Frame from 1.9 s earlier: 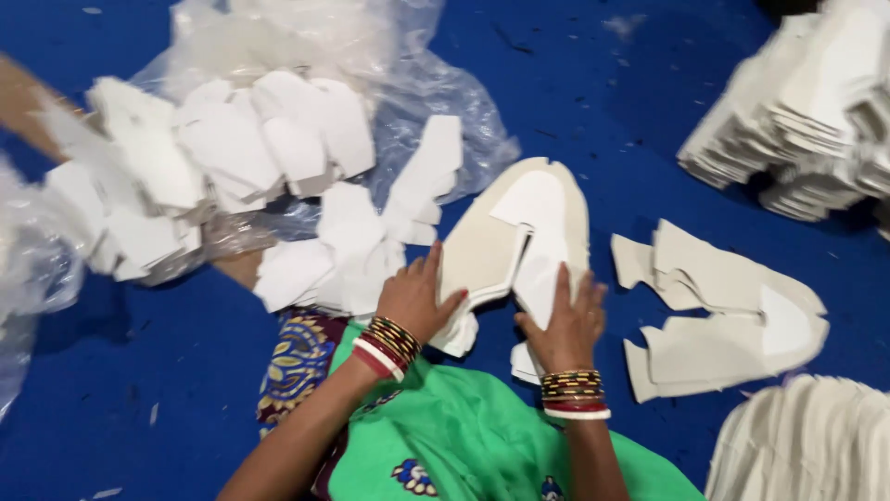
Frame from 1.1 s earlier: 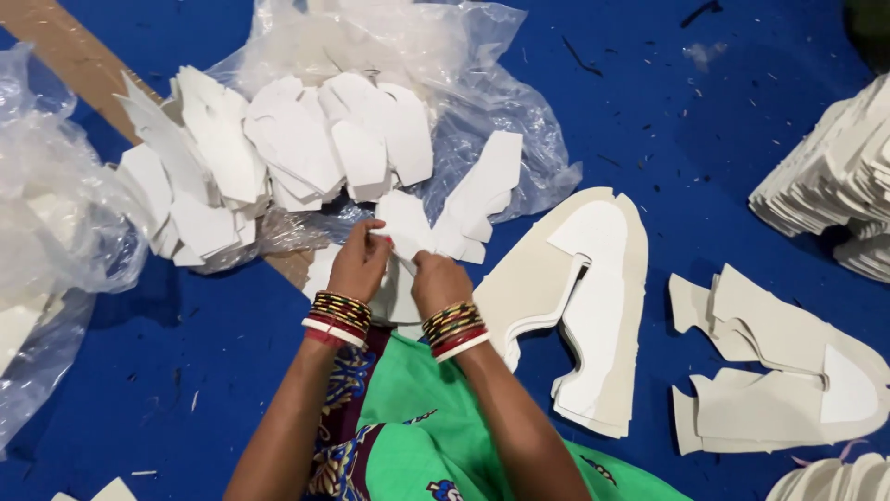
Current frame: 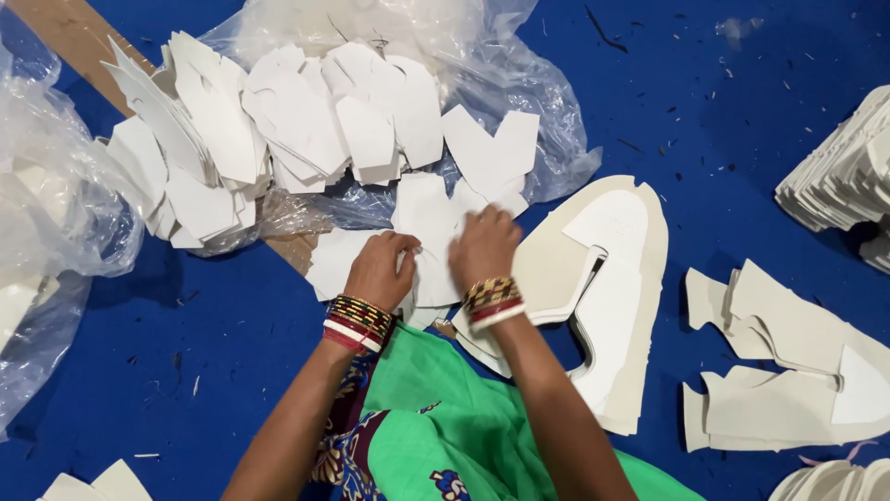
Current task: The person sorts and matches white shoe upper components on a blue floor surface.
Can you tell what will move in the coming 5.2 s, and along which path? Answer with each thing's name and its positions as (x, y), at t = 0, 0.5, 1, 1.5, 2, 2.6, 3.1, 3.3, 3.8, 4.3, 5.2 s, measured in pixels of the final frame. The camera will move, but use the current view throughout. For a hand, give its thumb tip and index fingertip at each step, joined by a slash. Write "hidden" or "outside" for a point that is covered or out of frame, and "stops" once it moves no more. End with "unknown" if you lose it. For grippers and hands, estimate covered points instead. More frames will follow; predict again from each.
white side lining piece: (428, 234) (425, 228) (549, 66) (506, 210) (548, 273) (532, 289) (531, 287) (532, 287) (532, 289) (542, 291) (535, 292)
left hand: (411, 255)/(415, 244) (415, 262)/(418, 249) (454, 265)/(439, 225) (487, 235)/(488, 189) (524, 294)/(532, 245) (516, 294)/(523, 256) stops
right hand: (456, 242)/(470, 214) (441, 255)/(442, 251) (626, 106)/(647, 63) (583, 288)/(619, 253) (593, 308)/(619, 274) (590, 308)/(617, 274) (589, 308)/(614, 275) (588, 308)/(613, 275) (585, 308)/(612, 274) (572, 299)/(594, 252) (563, 301)/(578, 258)

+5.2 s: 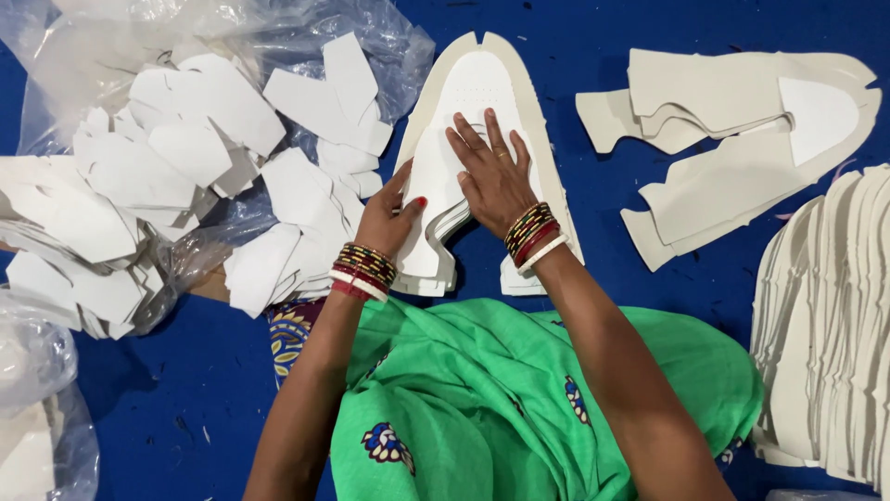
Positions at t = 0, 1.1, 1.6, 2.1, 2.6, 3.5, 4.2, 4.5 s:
white side lining piece: (432, 188) (431, 214) (436, 211) (436, 212) (434, 210) (504, 195) stops
beige U-shaped shoe upper: (751, 132) (751, 132) (751, 132) (751, 132) (751, 132) (751, 132) (829, 113) (879, 116)
white rounded toe lining: (819, 117) (819, 117) (819, 117) (819, 117) (819, 117) (819, 117) (819, 117) outside
left hand: (423, 204)/(413, 158) (411, 254)/(400, 207) (414, 257)/(406, 245) (416, 252)/(402, 246) (418, 254)/(404, 248) (490, 224)/(460, 163) (493, 226)/(456, 155) (500, 226)/(458, 143)
right hand: (465, 179)/(450, 129) (446, 181)/(450, 128) (446, 178)/(448, 125) (446, 178)/(448, 124) (444, 177)/(445, 124) (459, 155)/(452, 102) (765, 162)/(864, 182) (814, 175)/outside

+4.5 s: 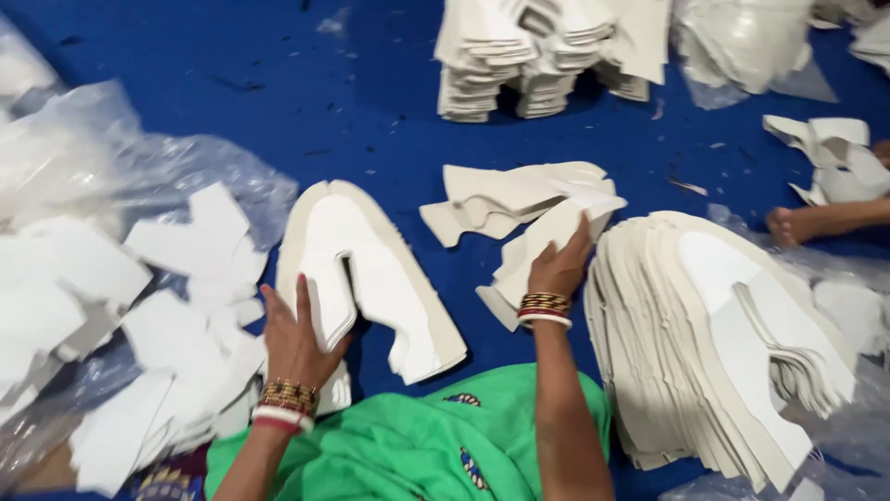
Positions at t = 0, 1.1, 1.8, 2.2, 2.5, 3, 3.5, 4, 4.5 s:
beige U-shaped shoe upper: (549, 209) (310, 293) (313, 289) (322, 287) (323, 278) (315, 295) (432, 341) (471, 444) (505, 458)
white rounded toe lining: (587, 192) (292, 244) (297, 241) (303, 234) (304, 225) (326, 237) hidden hidden hidden
left hand: (351, 337)/(296, 274) (266, 359)/(236, 325) (165, 359)/(98, 362) (303, 284)/(285, 256) (313, 264)/(264, 227) (279, 318)/(275, 263) (406, 448)/(412, 465) outside/(462, 464) unknown
right hand: (545, 248)/(580, 215) (390, 296)/(385, 258) (400, 297)/(395, 283) (323, 261)/(318, 243) (323, 252)/(318, 238) (371, 270)/(370, 234) (494, 470)/(526, 459) outside/(534, 481) (546, 483)/(555, 450)

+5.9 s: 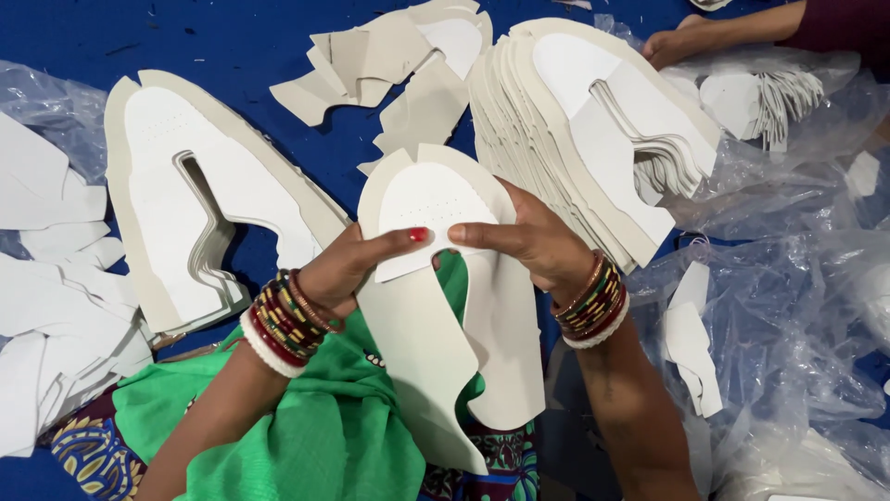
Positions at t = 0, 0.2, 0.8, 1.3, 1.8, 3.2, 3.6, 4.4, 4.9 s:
beige U-shaped shoe upper: (438, 292) (419, 272) (341, 242) (275, 162) (245, 201) (254, 230) stops
white rounded toe lining: (432, 216) (423, 196) (356, 172) (476, 51) (316, 93) (165, 146) (180, 153) (178, 152) (184, 158)
left hand: (421, 237)/(440, 213) (394, 256)/(420, 230) (318, 258)/(341, 239) (203, 193)/(198, 150) (170, 198)/(112, 167) (142, 181)/(134, 171) (155, 181)/(143, 179) (165, 179)/(150, 189) (173, 184)/(150, 186)
right hand: (457, 232)/(452, 184) (449, 227)/(477, 161) (372, 231)/(369, 197) (522, 78)/(514, 73) (360, 98)/(353, 96) (183, 156)/(190, 131) (194, 158)/(203, 141) (197, 161)/(205, 140) (200, 165)/(209, 147)

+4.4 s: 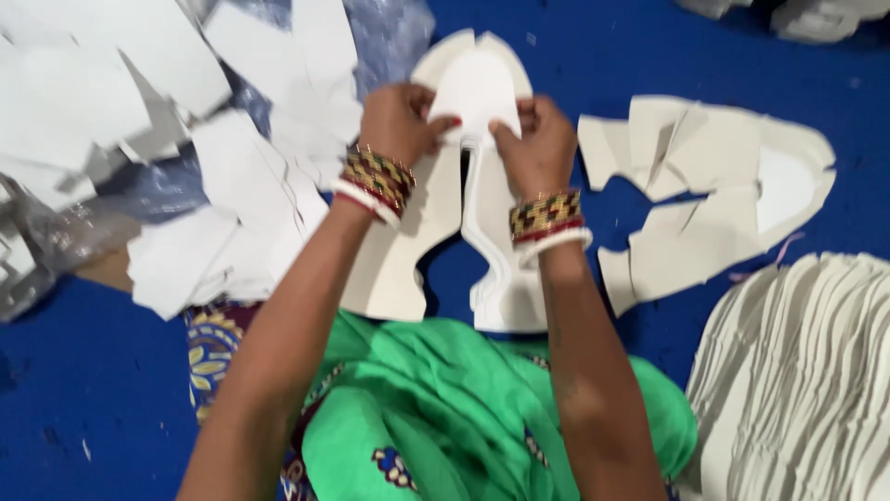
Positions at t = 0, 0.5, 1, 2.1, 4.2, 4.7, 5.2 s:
left hand: (459, 119)/(437, 117) (459, 127)/(437, 113) (468, 157)/(479, 101) (457, 182)/(474, 144) unknown
right hand: (493, 119)/(512, 104) (493, 125)/(508, 111) (471, 133)/(486, 80) (469, 177)/(487, 122) outside outside outside

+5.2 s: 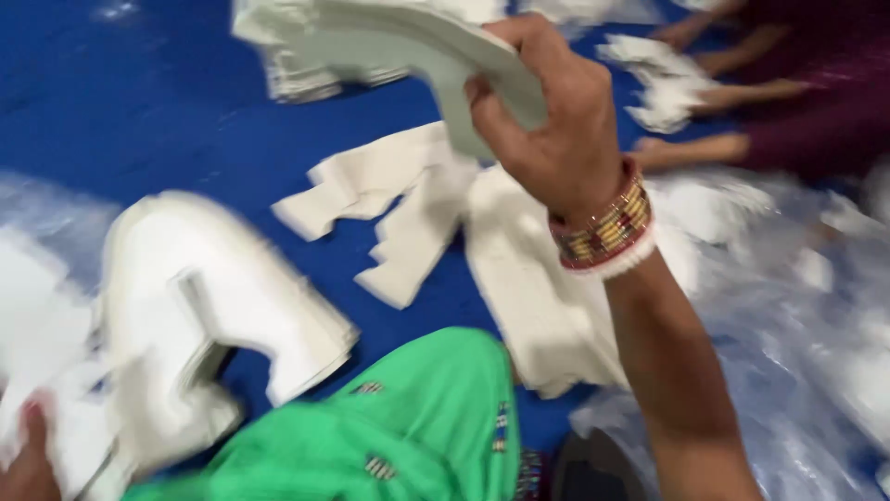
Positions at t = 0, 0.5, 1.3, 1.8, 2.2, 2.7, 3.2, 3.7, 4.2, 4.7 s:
beige upper with white toe lining: (403, 42) (210, 303) (203, 294) (196, 308) stops
white side lining piece: hidden hidden outside outside outside outside (41, 363) (107, 384) (159, 368) (166, 362)
right hand: (495, 73)/(502, 44) (209, 267)/(220, 232) (249, 341)/(272, 258) (291, 300)/(297, 282) (106, 435)/(96, 423) outside/(37, 465) (57, 374)/(74, 317) (173, 348)/(170, 287) (206, 311)/(190, 271) (208, 312)/(193, 274)

